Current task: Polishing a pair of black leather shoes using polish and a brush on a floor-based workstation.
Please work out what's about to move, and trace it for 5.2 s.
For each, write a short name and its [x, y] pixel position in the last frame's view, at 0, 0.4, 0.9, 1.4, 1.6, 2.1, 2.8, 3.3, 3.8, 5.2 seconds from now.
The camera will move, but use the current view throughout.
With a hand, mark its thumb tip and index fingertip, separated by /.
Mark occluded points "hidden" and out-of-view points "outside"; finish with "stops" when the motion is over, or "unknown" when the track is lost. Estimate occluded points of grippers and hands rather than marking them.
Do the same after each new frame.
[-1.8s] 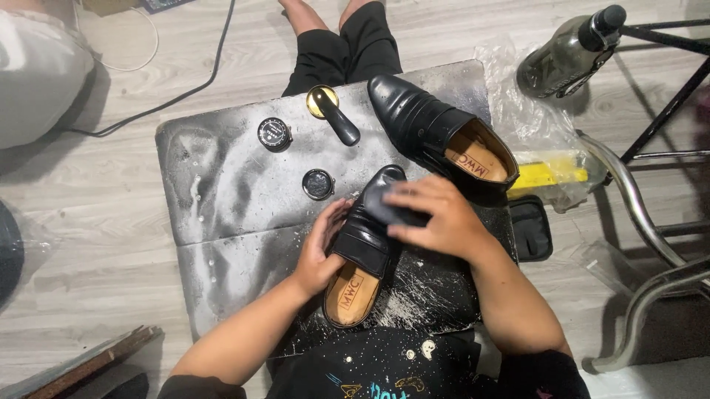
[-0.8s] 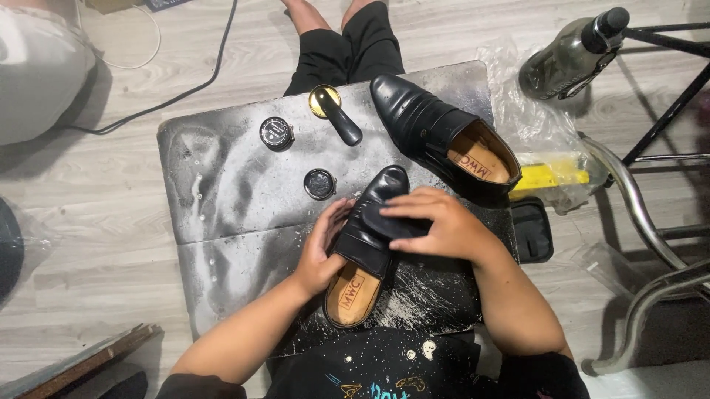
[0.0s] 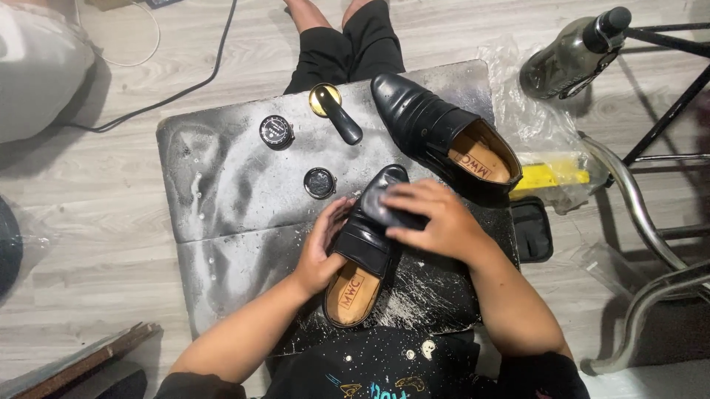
black oval shoe brush: [395, 209] [397, 206] [398, 198] [402, 195] [391, 227] [396, 208] [391, 219] [403, 189] [396, 197] [393, 221]
right hand: [390, 232]/[384, 198] [391, 229]/[386, 195] [390, 221]/[387, 187] [391, 223]/[389, 187] [389, 247]/[380, 214] [389, 233]/[384, 197] [387, 239]/[379, 207] [394, 212]/[391, 184] [390, 218]/[386, 186] [389, 244]/[381, 209]

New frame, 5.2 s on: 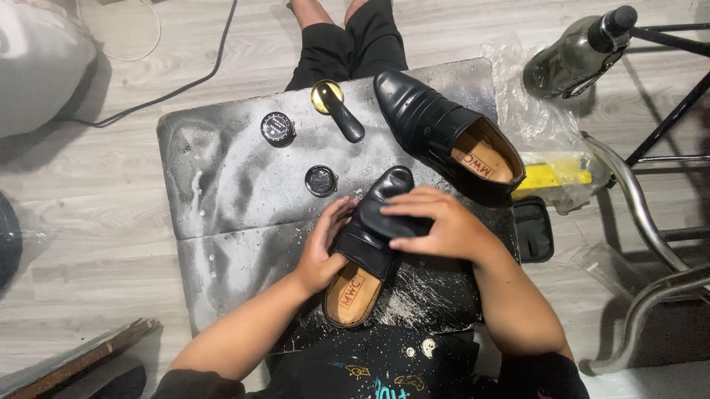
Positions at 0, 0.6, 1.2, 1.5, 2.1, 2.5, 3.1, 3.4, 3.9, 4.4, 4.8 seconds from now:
black oval shoe brush: [395, 219] [403, 190] [399, 207] [394, 222] [401, 197] [397, 207] [399, 211] [401, 200] [404, 192] [399, 206] [398, 210]
right hand: [392, 243]/[383, 208] [394, 219]/[393, 184] [392, 232]/[388, 197] [390, 243]/[383, 208] [394, 224]/[390, 187] [393, 233]/[390, 199] [395, 233]/[389, 200] [395, 225]/[391, 190] [397, 215]/[394, 181] [395, 231]/[388, 198] [391, 235]/[388, 199]

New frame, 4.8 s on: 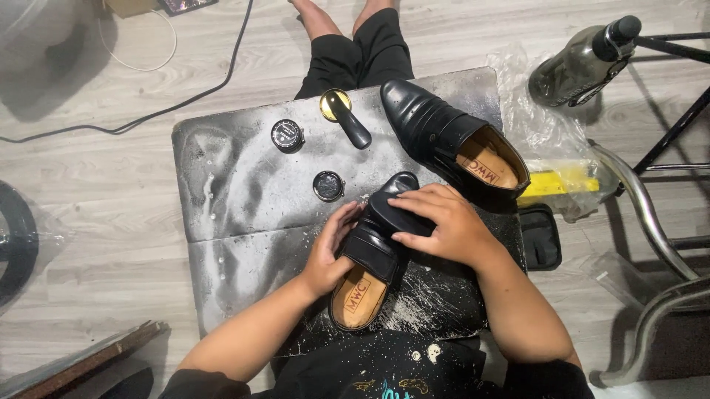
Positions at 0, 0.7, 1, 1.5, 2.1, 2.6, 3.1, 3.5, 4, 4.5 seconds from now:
black oval shoe brush: [403, 215] [410, 194] [402, 220] [407, 203] [403, 228] [408, 202] [401, 233] [401, 234] [413, 194] [403, 232]
right hand: [396, 239]/[393, 204] [403, 216]/[402, 182] [399, 246]/[392, 212] [402, 229]/[397, 195] [403, 243]/[393, 212] [402, 234]/[396, 201] [401, 254]/[389, 222] [402, 247]/[392, 217] [405, 220]/[402, 185] [403, 245]/[391, 213]

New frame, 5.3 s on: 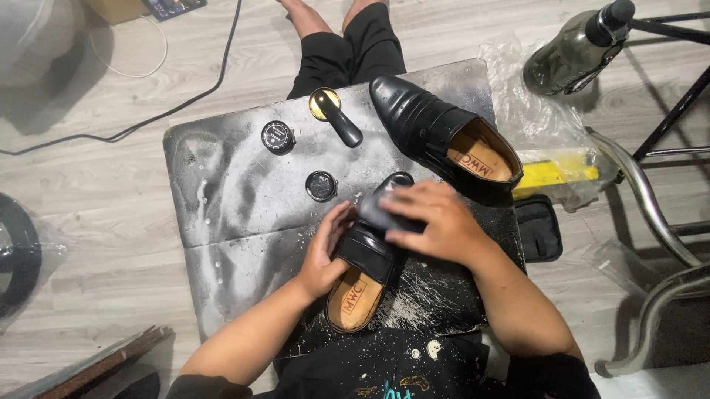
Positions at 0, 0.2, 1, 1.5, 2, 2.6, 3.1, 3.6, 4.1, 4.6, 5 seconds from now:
black oval shoe brush: [392, 215] [400, 198] [397, 207] [391, 230] [406, 191] [399, 210] [397, 206] [411, 193] [389, 211] [365, 252] [364, 252]
right hand: [390, 235]/[382, 206] [393, 225]/[389, 193] [392, 227]/[387, 194] [392, 247]/[382, 213] [400, 213]/[399, 182] [396, 232]/[390, 199] [399, 223]/[384, 190] [381, 215]/[377, 193] [363, 235]/[357, 202] [355, 284]/[337, 256] [354, 285]/[346, 266]

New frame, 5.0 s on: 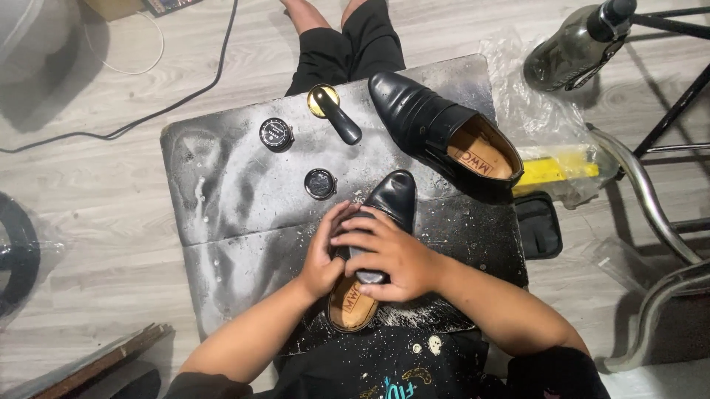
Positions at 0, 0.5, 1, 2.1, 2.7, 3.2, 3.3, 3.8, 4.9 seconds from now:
black oval shoe brush: [366, 250] [372, 249] [377, 230] [396, 206] [386, 220] [381, 224] [372, 242] [389, 217] [406, 185]
right hand: [355, 283]/[347, 264] [365, 276]/[358, 259] [377, 253]/[362, 231] [375, 225]/[376, 208] [378, 239]/[367, 238] [372, 246]/[352, 231] [368, 262]/[347, 255] [380, 230]/[361, 222] [390, 201]/[387, 182]

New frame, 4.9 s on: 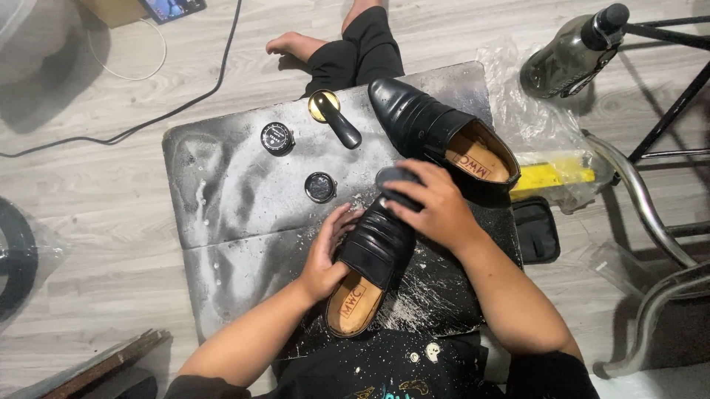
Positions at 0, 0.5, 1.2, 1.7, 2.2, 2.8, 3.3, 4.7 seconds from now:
black oval shoe brush: [403, 188] [394, 211] [408, 196] [405, 202] [393, 229] [392, 236] [391, 240] [393, 225]
left hand: [360, 258]/[349, 201] [363, 258]/[350, 203] [362, 258]/[348, 202] [362, 260]/[348, 202] [361, 260]/[342, 200] [360, 260]/[344, 201] [361, 261]/[344, 203] outside/[451, 371]
right hand: [388, 204]/[384, 185] [391, 227]/[376, 209] [394, 215]/[392, 191] [393, 220]/[389, 195] [388, 249]/[378, 223] [386, 259]/[376, 231] [386, 260]/[380, 234] [391, 248]/[380, 219]

